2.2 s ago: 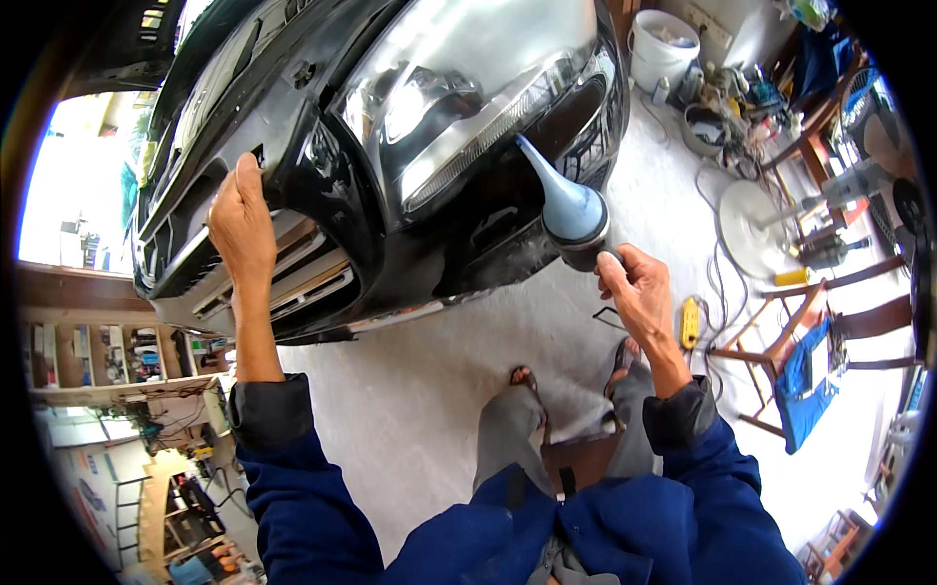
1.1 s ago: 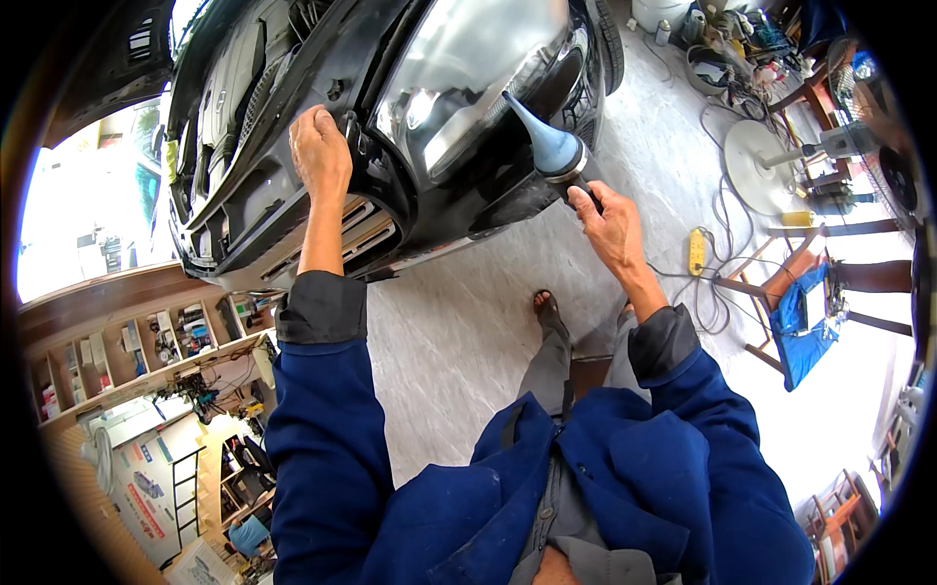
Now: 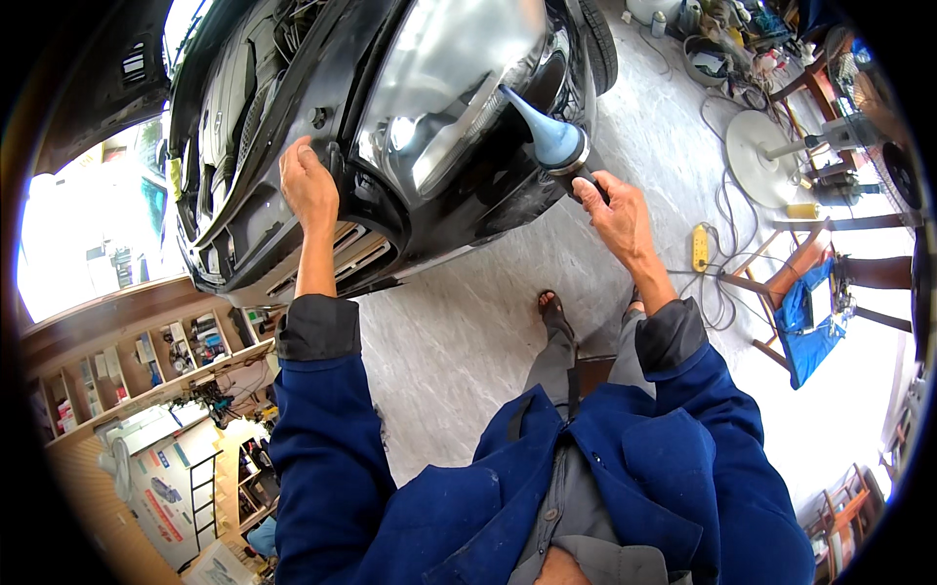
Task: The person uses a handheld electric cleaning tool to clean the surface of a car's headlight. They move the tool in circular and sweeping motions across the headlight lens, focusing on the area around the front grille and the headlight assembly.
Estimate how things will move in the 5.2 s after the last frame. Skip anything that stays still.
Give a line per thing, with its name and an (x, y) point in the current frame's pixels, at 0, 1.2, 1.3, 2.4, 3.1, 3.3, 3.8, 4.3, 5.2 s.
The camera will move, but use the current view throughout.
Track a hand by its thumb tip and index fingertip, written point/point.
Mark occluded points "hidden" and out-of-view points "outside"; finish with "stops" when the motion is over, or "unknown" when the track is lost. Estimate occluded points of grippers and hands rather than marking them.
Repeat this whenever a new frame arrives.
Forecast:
black electric cup with blue funnel nozzle: (561, 148) (539, 152) (541, 150) (529, 153) (551, 129) (561, 120) (553, 117) (530, 141) (541, 120)
right hand: (576, 183)/(586, 195) (562, 189)/(577, 191) (565, 185)/(579, 190) (556, 191)/(572, 189) (571, 165)/(586, 175) (580, 156)/(594, 168) (575, 154)/(591, 167) (557, 178)/(577, 182) (564, 158)/(586, 173)

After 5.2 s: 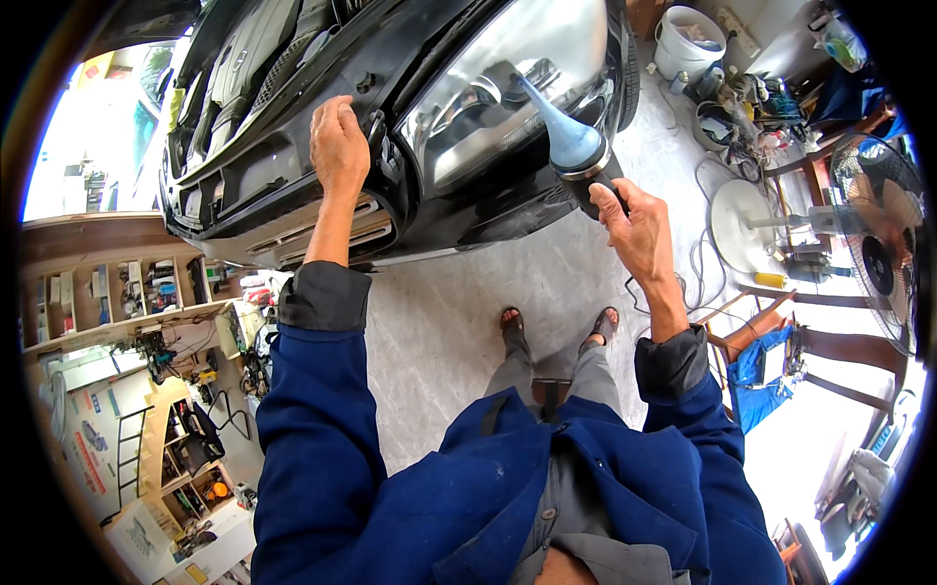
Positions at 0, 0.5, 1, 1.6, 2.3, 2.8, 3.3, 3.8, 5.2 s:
black electric cup with blue funnel nozzle: (578, 149) (602, 140) (584, 138) (599, 121) (578, 110) (569, 118) (556, 134) (540, 150) (535, 170)
right hand: (592, 189)/(604, 206) (614, 173)/(619, 195) (601, 174)/(612, 194) (615, 149)/(626, 174) (598, 138)/(614, 162) (590, 146)/(616, 176) (581, 165)/(597, 184) (564, 183)/(587, 203) (556, 207)/(575, 222)

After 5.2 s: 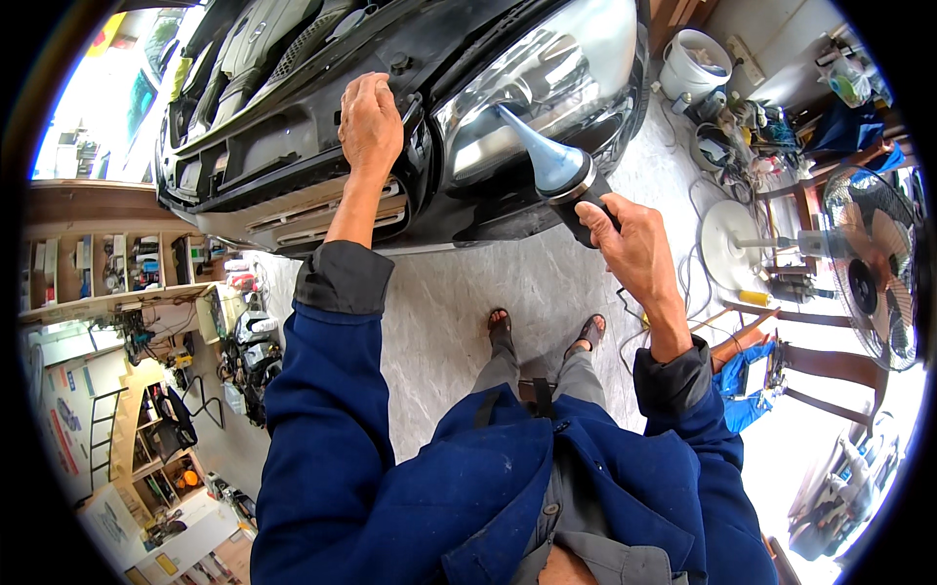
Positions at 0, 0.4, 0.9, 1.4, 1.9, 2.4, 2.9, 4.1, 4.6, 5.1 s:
black electric cup with blue funnel nozzle: (562, 171) (579, 163) (597, 149) (602, 143) (576, 156) (541, 179) (532, 185) (630, 97) (641, 81) (649, 66)
right hand: (580, 208)/(594, 224) (595, 199)/(604, 218) (612, 184)/(622, 207) (616, 176)/(625, 201) (592, 192)/(605, 212) (563, 214)/(579, 226) (555, 222)/(568, 229) (646, 121)/(650, 148) (656, 102)/(660, 130) (663, 82)/(665, 109)

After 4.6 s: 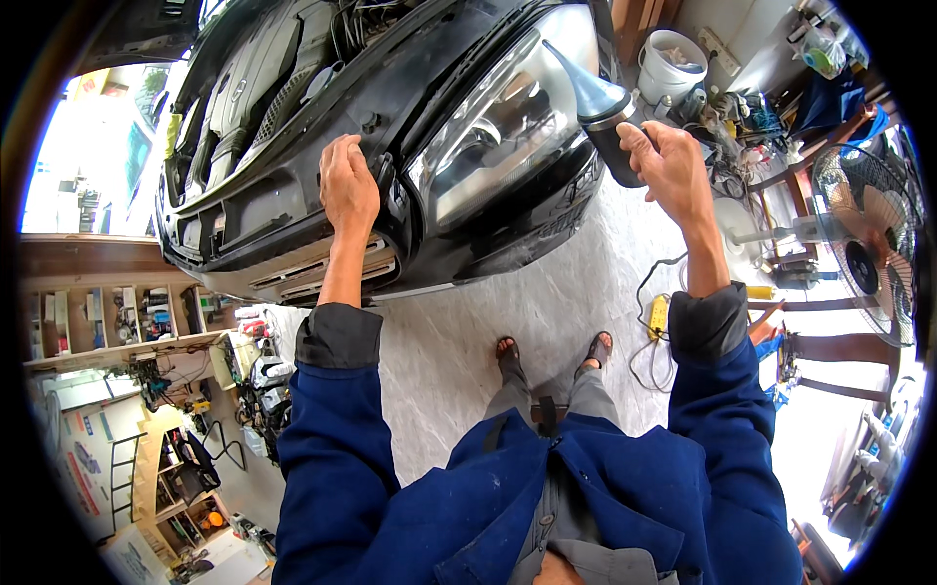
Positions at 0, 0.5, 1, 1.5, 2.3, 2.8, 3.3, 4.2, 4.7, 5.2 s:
black electric cup with blue funnel nozzle: (603, 105) (610, 87) (622, 78) (613, 92) (630, 71) (626, 69) (633, 61) (638, 59) stops
left hand: (351, 147)/(357, 140) (349, 149)/(353, 140) (347, 151)/(351, 144) (342, 155)/(347, 146) (337, 159)/(342, 151) stops
right hand: (619, 125)/(629, 151) (625, 103)/(633, 129) (636, 94)/(643, 119) (633, 110)/(646, 138) (648, 86)/(658, 112) (646, 83)/(654, 110) (650, 72)/(657, 99) unknown

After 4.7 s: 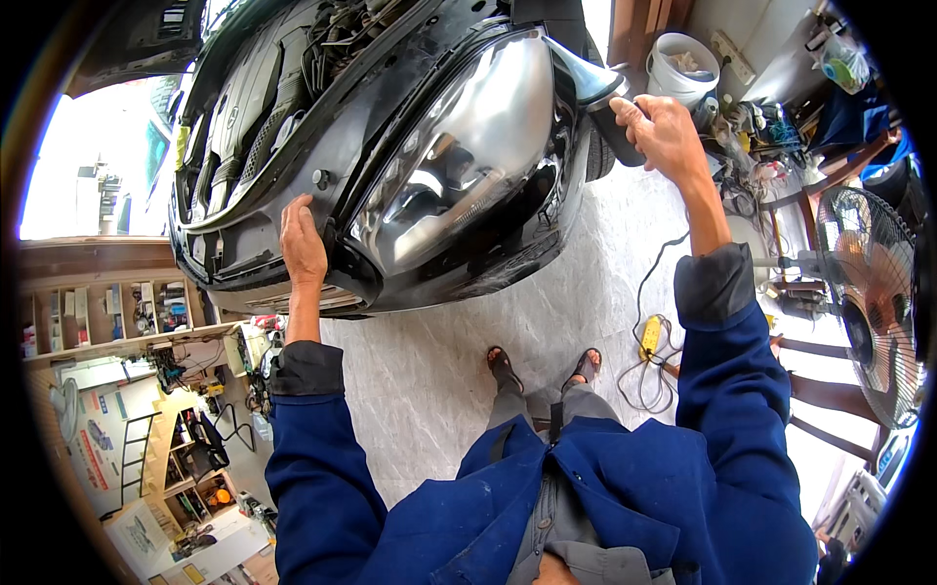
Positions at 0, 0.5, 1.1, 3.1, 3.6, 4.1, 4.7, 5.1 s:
black electric cup with blue funnel nozzle: (600, 86) (604, 86) (600, 95) (575, 129) (569, 144) (559, 162) (544, 183) (535, 192)
right hand: (611, 98)/(625, 124) (614, 96)/(627, 123) (616, 108)/(627, 132) (602, 147)/(613, 168) (597, 164)/(611, 184) (589, 184)/(602, 202) (571, 212)/(591, 226) (557, 223)/(582, 238)

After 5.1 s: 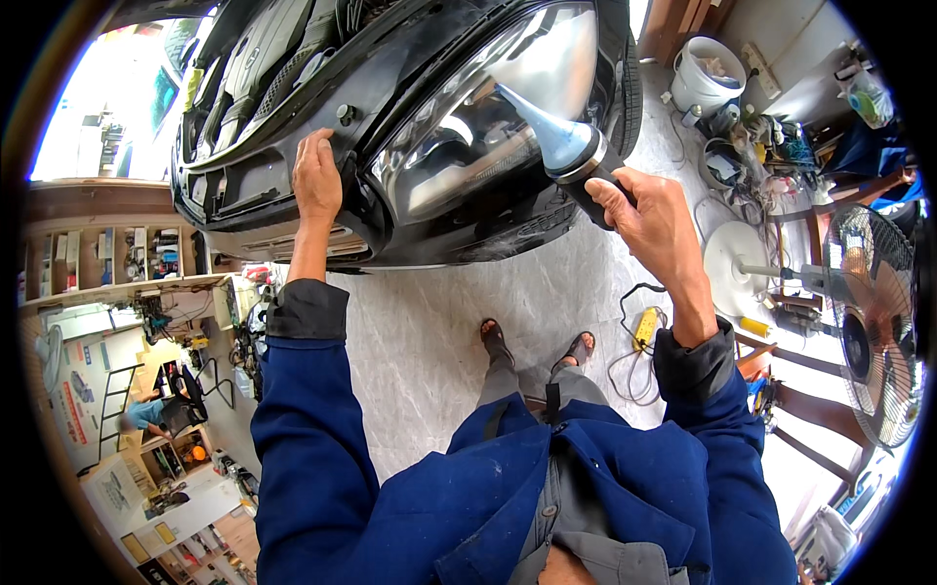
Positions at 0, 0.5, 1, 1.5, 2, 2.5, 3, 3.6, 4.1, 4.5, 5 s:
black electric cup with blue funnel nozzle: (572, 151) (583, 145) (597, 131) (613, 114) (618, 113) (616, 131) (622, 130) (626, 117) (626, 108) (633, 98) (641, 89)
left hand: (320, 141)/(328, 131) (321, 140)/(329, 131) (320, 141)/(328, 131) (319, 142)/(327, 132) (319, 143)/(327, 133) (321, 141)/(327, 131) (323, 137)/(327, 132) (309, 144)/(312, 140) stops
right hand: (592, 183)/(612, 204) (599, 179)/(612, 200) (611, 160)/(632, 191) (626, 143)/(636, 165) (634, 142)/(644, 165) (639, 162)/(641, 182) (645, 162)/(653, 182) (645, 145)/(658, 162) (645, 134)/(659, 154) (652, 121)/(665, 146) (656, 109)/(671, 139)

